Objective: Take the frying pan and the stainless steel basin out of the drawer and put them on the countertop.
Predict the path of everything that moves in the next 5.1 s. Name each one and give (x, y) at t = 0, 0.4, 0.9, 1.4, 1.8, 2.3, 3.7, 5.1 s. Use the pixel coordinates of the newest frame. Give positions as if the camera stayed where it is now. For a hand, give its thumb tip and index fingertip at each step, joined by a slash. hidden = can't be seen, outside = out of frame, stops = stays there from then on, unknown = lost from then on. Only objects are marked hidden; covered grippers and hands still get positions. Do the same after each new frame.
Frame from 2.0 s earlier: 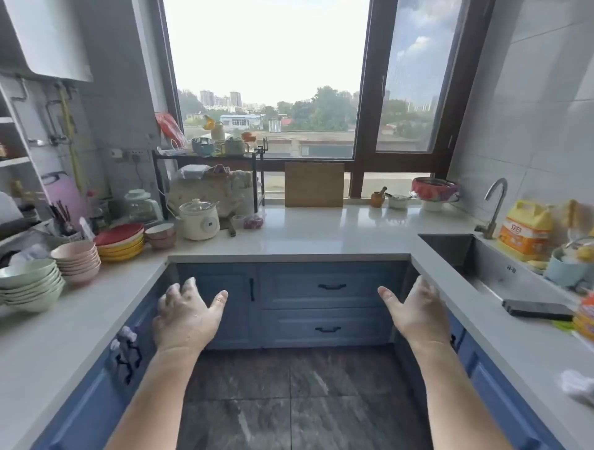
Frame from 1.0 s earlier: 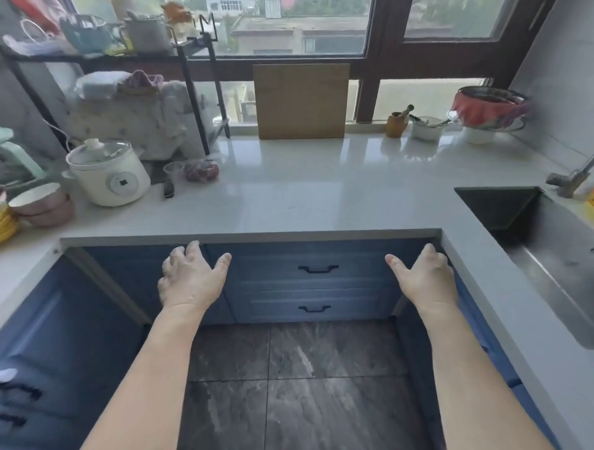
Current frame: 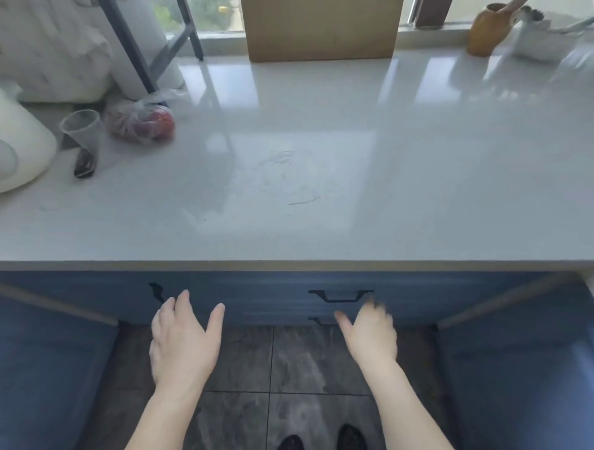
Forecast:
blue drawer with wire rack: (340, 291) (341, 291) (342, 300) (345, 320) (349, 376) (359, 437) outside (359, 430)
black frying pan: hidden hidden hidden hidden (403, 302) (403, 302) (403, 302) (411, 372)
left hand: (218, 304)/(181, 290) (221, 317)/(186, 305) (223, 319)/(185, 300) (228, 317)/(181, 290) (230, 366)/(169, 346) (226, 425)/(157, 405) outside (377, 396)/(372, 318)
right hand: (338, 308)/(370, 297) (317, 312)/(337, 287) (320, 338)/(336, 309) (318, 373)/(335, 341) (420, 370)/(465, 350) (444, 417)/(527, 410) outside (485, 435)/(487, 353)

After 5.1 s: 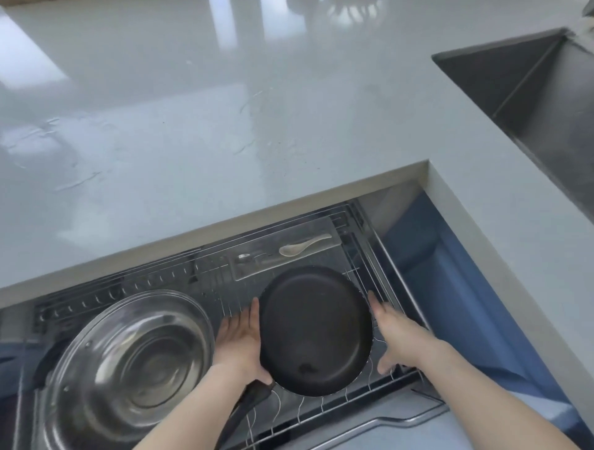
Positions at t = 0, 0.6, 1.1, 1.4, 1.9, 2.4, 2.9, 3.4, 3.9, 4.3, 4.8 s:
black frying pan: (315, 330) (316, 331) (327, 324) (324, 321) (329, 341) (277, 153) (265, 109) (309, 87) (305, 83) stops
left hand: (272, 376)/(251, 293) (272, 370)/(252, 291) (281, 378)/(257, 285) (261, 391)/(251, 282) outside/(215, 301) (166, 204)/(157, 79) (179, 128)/(184, 48) (231, 106)/(241, 42) (231, 70)/outside (73, 375)/(42, 290) outside/(14, 404)
right hand: (377, 370)/(370, 287) (358, 368)/(365, 285) (385, 367)/(374, 272) (399, 375)/(389, 264) outside/(428, 275) (362, 207)/(371, 93) (316, 137)/(318, 71) (364, 114)/(362, 40) (355, 117)/(391, 37) (239, 352)/(233, 240) (210, 385)/(205, 297)

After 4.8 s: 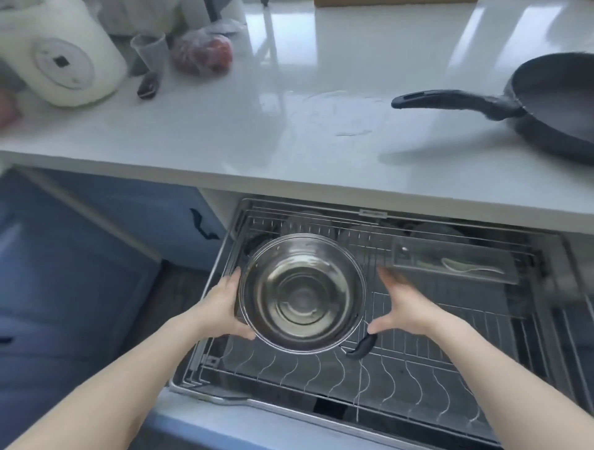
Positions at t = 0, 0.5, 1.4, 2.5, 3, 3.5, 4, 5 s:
blue drawer with wire rack: (357, 408) (357, 408) (357, 408) (357, 408) (357, 408) (357, 408) (357, 408) (368, 343)
stainless steel basin with black handles: (303, 293) (305, 298) (341, 318) (278, 144) (303, 111) (308, 106) (298, 84) (298, 84)
left hand: (259, 337)/(237, 263) (261, 337)/(245, 269) (247, 400)/(243, 270) (190, 147)/(204, 66) (225, 96)/(240, 36) (233, 93)/(235, 45) (201, 191)/(156, 143) (262, 326)/(197, 322)
right hand: (364, 331)/(377, 262) (362, 322)/(347, 260) (447, 401)/(438, 274) (346, 130)/(335, 69) (362, 92)/(358, 51) (364, 86)/(367, 40) (537, 184)/outside (510, 381)/outside

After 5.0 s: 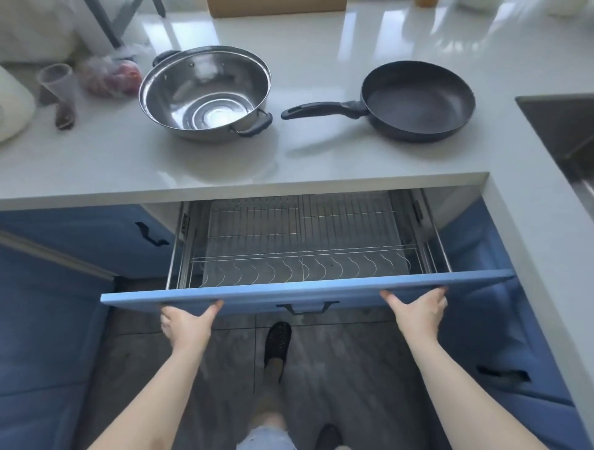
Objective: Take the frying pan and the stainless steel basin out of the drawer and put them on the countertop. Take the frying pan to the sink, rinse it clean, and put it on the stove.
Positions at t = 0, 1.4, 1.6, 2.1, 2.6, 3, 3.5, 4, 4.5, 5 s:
blue drawer with wire rack: (308, 295) (300, 220) (303, 221) (303, 221) hidden hidden hidden hidden hidden hidden
black frying pan: (418, 101) (418, 101) (418, 101) (418, 101) (416, 100) (417, 102) (589, 85) outside outside (574, 233)
left hand: (219, 300)/(166, 312) (217, 212)/(178, 210) (252, 217)/(210, 201) (379, 136)/(333, 94) (378, 112)/(358, 67) (371, 118)/(391, 71) (522, 82)/(579, 31) outside (551, 199)/outside (585, 189)/outside
right hand: (384, 289)/(442, 287) (368, 205)/(414, 198) (398, 222)/(450, 207) (505, 164)/(572, 136) (449, 129)/(490, 93) (447, 131)/(482, 87) outside outside (586, 250)/outside (559, 248)/outside

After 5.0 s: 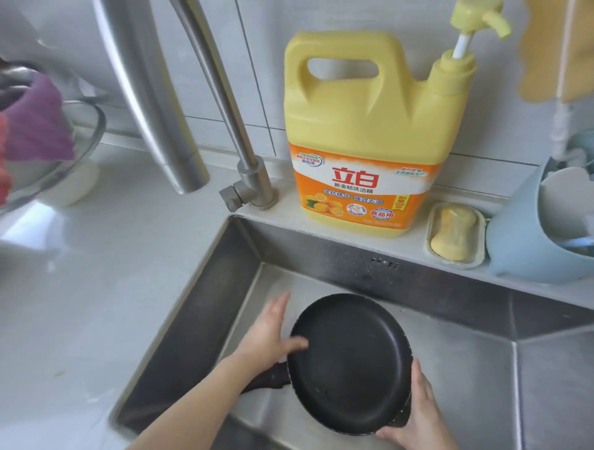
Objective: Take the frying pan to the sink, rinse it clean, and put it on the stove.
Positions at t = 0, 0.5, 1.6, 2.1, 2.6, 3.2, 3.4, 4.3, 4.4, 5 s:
black frying pan: (350, 363) (347, 362) (346, 361) (345, 361) (304, 337) (306, 367) (273, 360) (318, 322) (323, 332) (311, 322)
left hand: (305, 344)/(286, 289) (230, 203)/(230, 213) (294, 402)/(287, 320) (283, 391)/(294, 309) (222, 393)/(233, 269) (196, 409)/(242, 318) (171, 404)/(211, 287) (251, 383)/(203, 266) (250, 394)/(220, 271) (228, 370)/(233, 232)
right hand: (368, 437)/(417, 356) (369, 433)/(414, 354) (378, 432)/(410, 337) (398, 446)/(413, 341) (366, 441)/(397, 306) outside/(403, 293) outside/(349, 333) (380, 421)/(446, 275) (384, 436)/(443, 284) (357, 438)/(420, 301)

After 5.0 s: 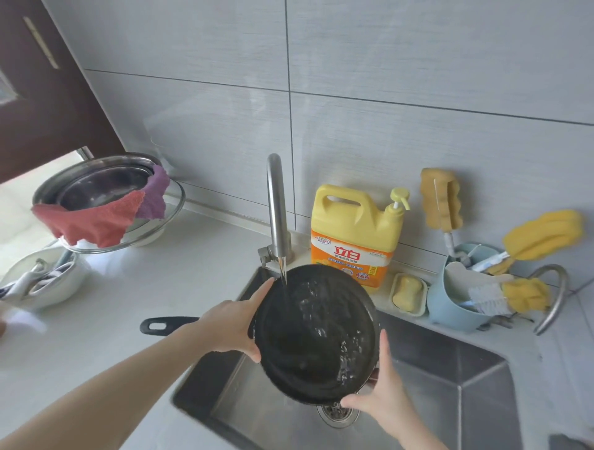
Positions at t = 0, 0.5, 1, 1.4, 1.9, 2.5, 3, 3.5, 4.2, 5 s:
black frying pan: (316, 334) (375, 299) (406, 288) (333, 316) (288, 348) (320, 329) (292, 345) (331, 314) (360, 295) (310, 362)
left hand: (268, 356)/(279, 276) (320, 340)/(296, 264) (339, 327)/(315, 263) (288, 354)/(271, 276) (235, 366)/(256, 294) (268, 377)/(268, 305) (241, 357)/(266, 280) (285, 360)/(259, 288) (294, 333)/(266, 280) (249, 386)/(270, 316)
right hand: (339, 409)/(381, 329) (405, 364)/(456, 299) (439, 354)/(496, 286) (365, 384)/(398, 299) (324, 424)/(332, 340) (371, 363)/(360, 274) (316, 425)/(336, 344) (366, 370)/(398, 304) (390, 342)/(451, 296) (360, 416)/(371, 326)

